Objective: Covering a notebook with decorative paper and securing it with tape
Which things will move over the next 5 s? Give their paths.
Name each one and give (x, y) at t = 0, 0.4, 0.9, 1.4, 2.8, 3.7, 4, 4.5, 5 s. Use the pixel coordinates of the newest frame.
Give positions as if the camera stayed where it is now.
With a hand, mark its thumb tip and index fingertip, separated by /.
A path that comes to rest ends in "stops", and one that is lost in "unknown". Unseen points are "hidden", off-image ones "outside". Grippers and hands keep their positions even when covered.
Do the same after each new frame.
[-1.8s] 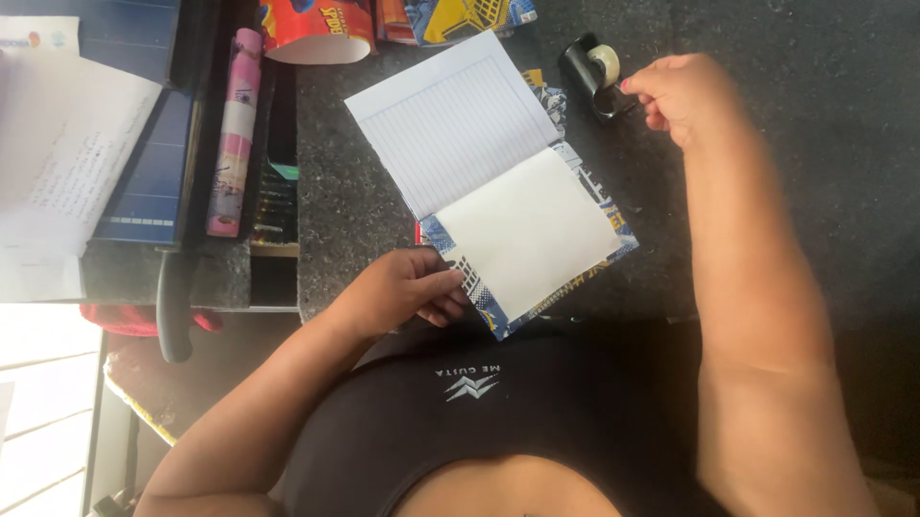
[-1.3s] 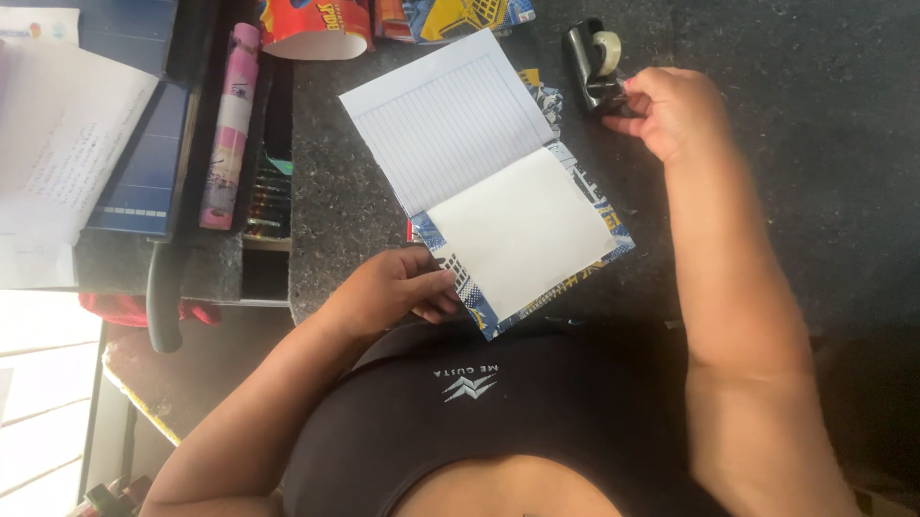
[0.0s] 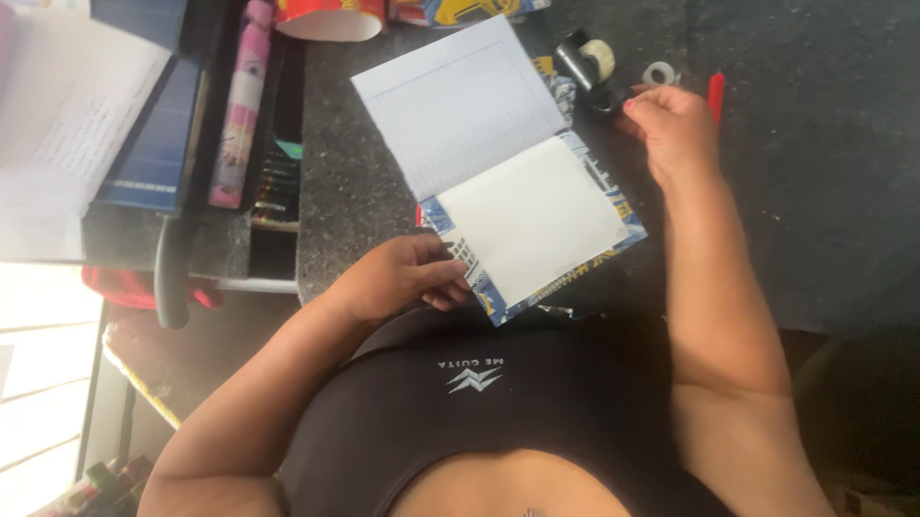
lined notebook with blue patterned cover: (497, 167) (490, 164) (485, 160) (478, 157) (473, 157) (495, 143) (509, 185) (490, 143) (469, 124)
piece of clear tape: hidden (653, 104) (487, 234) (465, 238) hidden hidden hidden hidden hidden
left hand: (465, 266)/(463, 278) (469, 258)/(460, 271) (469, 252)/(474, 253) (466, 247)/(472, 249) (464, 246)/(467, 252) (403, 96)/(404, 79) (434, 186)/(431, 168) (406, 114)/(399, 109) (369, 117)/(354, 115)
right hand: (627, 104)/(630, 106) (663, 94)/(662, 99) (498, 221)/(489, 227) (472, 231)/(471, 234) (508, 242)/(550, 233) (586, 211)/(597, 180) (572, 207)/(591, 168) (628, 181)/(604, 164) (611, 130)/(615, 94)

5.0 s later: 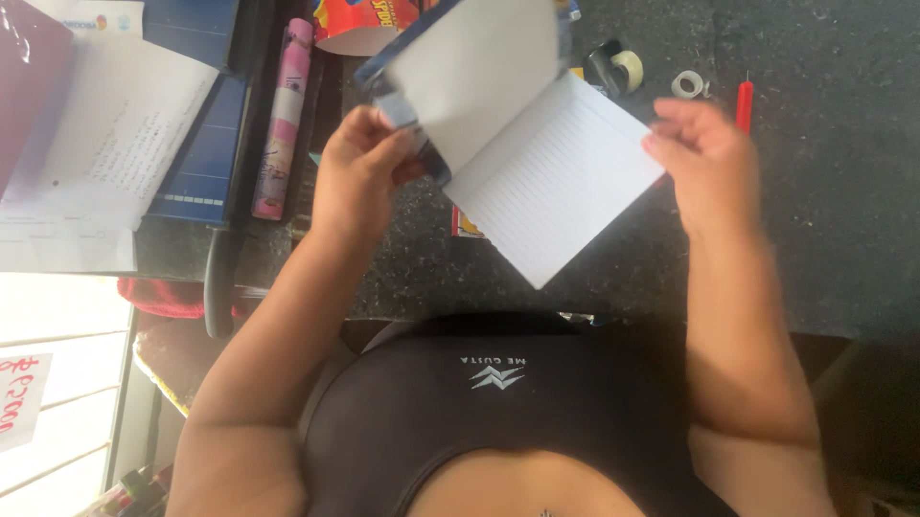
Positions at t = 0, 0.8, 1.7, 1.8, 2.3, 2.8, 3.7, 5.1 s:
lined notebook with blue patterned cover: (510, 141) (450, 113) (422, 120) (421, 118) (404, 123) (407, 124) (410, 129) (421, 149)
left hand: (415, 136)/(400, 134) (353, 197)/(335, 166) (336, 206)/(343, 169) (328, 205)/(335, 166) (324, 206)/(306, 164) (326, 214)/(338, 197) (342, 219)/(338, 212) (331, 184)/(359, 188)
right hand: (650, 145)/(653, 110) (414, 172)/(403, 157) (339, 209)/(357, 188) (337, 211)/(351, 194) (333, 202)/(332, 199) (328, 214)/(323, 220) (334, 212)/(334, 208) (350, 247)/(342, 251)

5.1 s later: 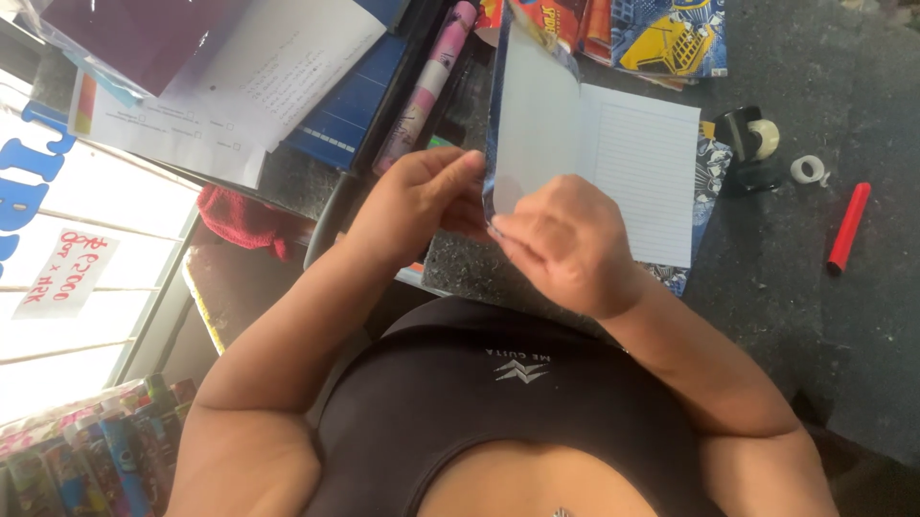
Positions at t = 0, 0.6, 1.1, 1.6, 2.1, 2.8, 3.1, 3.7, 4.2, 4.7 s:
lined notebook with blue patterned cover: (586, 151) (606, 171) (610, 159) (620, 158) (622, 159) (621, 158) (619, 157) (617, 160) (625, 155) (628, 153)
left hand: (478, 159)/(493, 170) (495, 190)/(500, 208) (492, 192)/(487, 208) (500, 203)/(504, 222) (506, 209)/(508, 220) (496, 206)/(502, 218) (503, 216)/(507, 223) (507, 232)/(497, 222) (510, 237)/(515, 221) (517, 226)/(519, 223)
right hand: (496, 222)/(490, 223) (504, 238)/(502, 247) (547, 236)/(553, 234) (556, 231)/(558, 245) (523, 243)/(508, 232) (520, 243)/(497, 227) (518, 243)/(498, 233) (513, 241)/(508, 246) (516, 226)/(525, 224) (565, 235)/(574, 219)

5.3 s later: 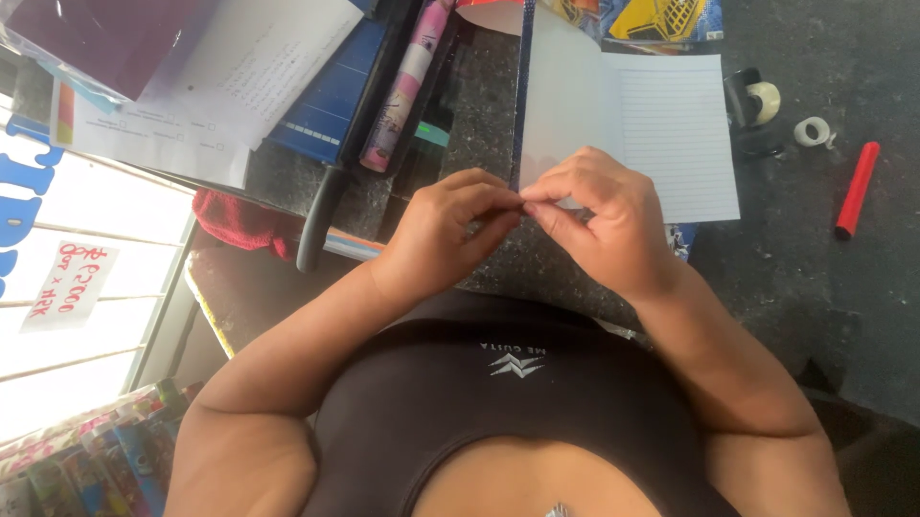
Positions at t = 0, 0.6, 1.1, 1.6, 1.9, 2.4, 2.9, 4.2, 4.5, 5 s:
lined notebook with blue patterned cover: (615, 121) (618, 122) (619, 121) (615, 115) (606, 111) (600, 110) (586, 87) (595, 113) (598, 111) (603, 103)
left hand: (517, 212)/(520, 201) (528, 210)/(528, 196) (515, 209)/(501, 167) (476, 194)/(466, 163) (477, 195)/(460, 166) (471, 181)/(463, 165) (454, 176)/(446, 171) (531, 207)/(528, 199) (534, 208)/(529, 203) (486, 190)/(477, 184)
right hand: (526, 196)/(527, 195) (536, 212)/(537, 203) (526, 191)/(536, 201) (494, 176)/(499, 181) (478, 176)/(488, 179) (471, 170)/(488, 173) (510, 153)/(531, 146) (544, 204)/(558, 181) (544, 193)/(554, 172) (800, 125)/(791, 125)

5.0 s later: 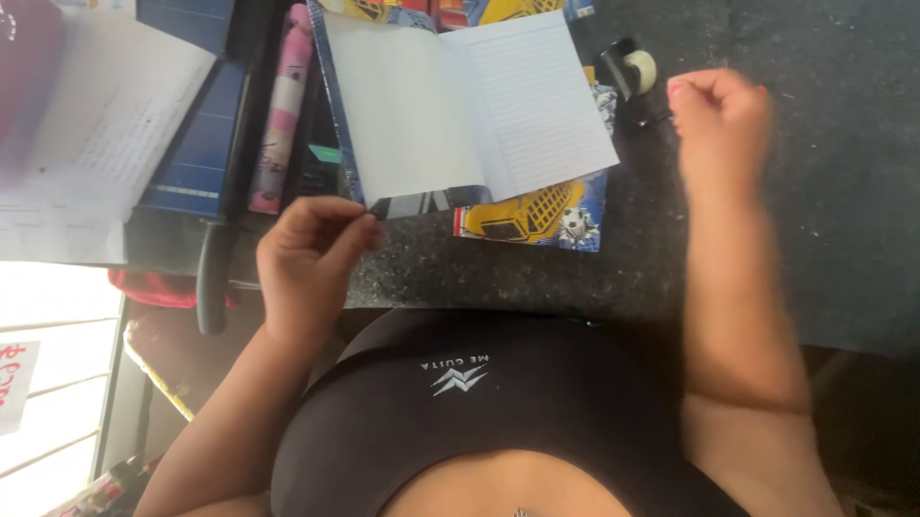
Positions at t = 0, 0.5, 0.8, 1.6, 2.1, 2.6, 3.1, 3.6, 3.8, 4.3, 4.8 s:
lined notebook with blue patterned cover: (463, 112) (467, 109) (468, 108) (468, 112) (462, 88) (440, 72) (437, 69) (446, 72) (446, 71) (455, 74) (469, 101)
piece of clear tape: hidden hidden hidden hidden (460, 200) (364, 190) (357, 202) (362, 200) (362, 199) hidden hidden
left hand: (370, 220)/(357, 216) (365, 213)/(343, 197) (372, 216)/(348, 201) (383, 216)/(366, 197) (376, 210)/(367, 185) (358, 199)/(370, 191) (356, 191)/(367, 197) (367, 194)/(372, 200) (367, 195)/(374, 201) (371, 205)/(382, 207) (397, 189)/(394, 207)
right hand: (667, 92)/(660, 94) (663, 94)/(671, 97) (671, 97)/(684, 103) (666, 110)/(663, 108) (470, 188)/(476, 191) (377, 194)/(379, 198) (354, 198)/(362, 191) (358, 200)/(361, 194) (360, 200)/(363, 195) (372, 192)/(393, 182) (500, 175)/(504, 180)

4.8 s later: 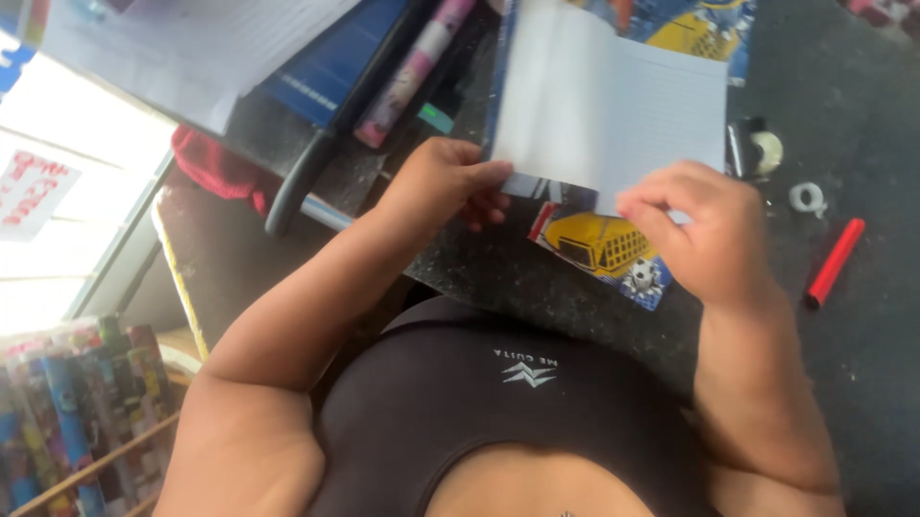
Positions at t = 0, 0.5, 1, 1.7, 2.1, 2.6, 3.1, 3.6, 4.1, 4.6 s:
lined notebook with blue patterned cover: (607, 112) (612, 112) (613, 106) (613, 106) (613, 106) (613, 106) (619, 86) (616, 59) stops
black tape dispenser: (755, 152) (755, 152) (769, 160) (779, 154) (767, 145) stops
piece of clear tape: hidden hidden hidden hidden hidden (746, 217) (594, 152) (560, 121) (561, 114) (551, 118)
left hand: (510, 166)/(498, 183) (493, 143)/(487, 150) (721, 284)/(724, 257) (753, 267)/(730, 219) (741, 250)/(724, 209) (588, 204)/(558, 220) (572, 156)/(559, 195) (558, 141)/(536, 155) (558, 139)/(557, 156) (556, 139)/(556, 155)
right hand: (627, 195)/(628, 201) (816, 192)/(810, 190) (791, 181)/(795, 189) (786, 203)/(788, 214) (803, 214)/(799, 208) (764, 205)/(759, 222) (601, 147)/(602, 156) (566, 121)/(569, 128) (567, 115)/(572, 122) (560, 118)/(559, 125)

